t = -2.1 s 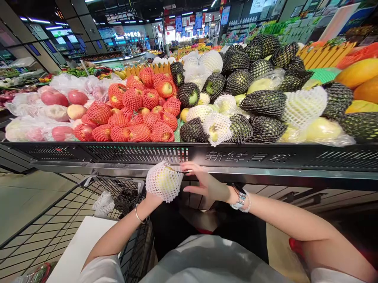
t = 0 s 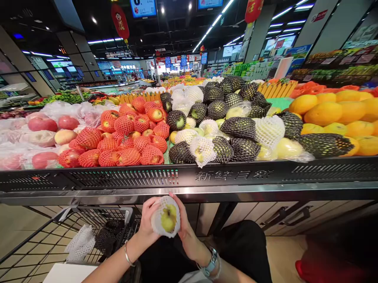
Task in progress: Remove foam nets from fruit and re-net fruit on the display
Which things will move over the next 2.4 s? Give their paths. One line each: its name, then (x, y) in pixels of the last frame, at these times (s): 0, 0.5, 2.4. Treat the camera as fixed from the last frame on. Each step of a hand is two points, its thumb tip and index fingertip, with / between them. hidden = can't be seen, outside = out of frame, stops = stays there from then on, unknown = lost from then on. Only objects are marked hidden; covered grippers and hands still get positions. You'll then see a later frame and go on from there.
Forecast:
yellow apple in white foam net: (166, 217) (196, 174) (224, 127)
left hand: (168, 221)/(159, 205) (170, 216)/(154, 198) unknown
right hand: (178, 242)/(172, 198) (188, 183)/(198, 153) (216, 179)/(208, 179)

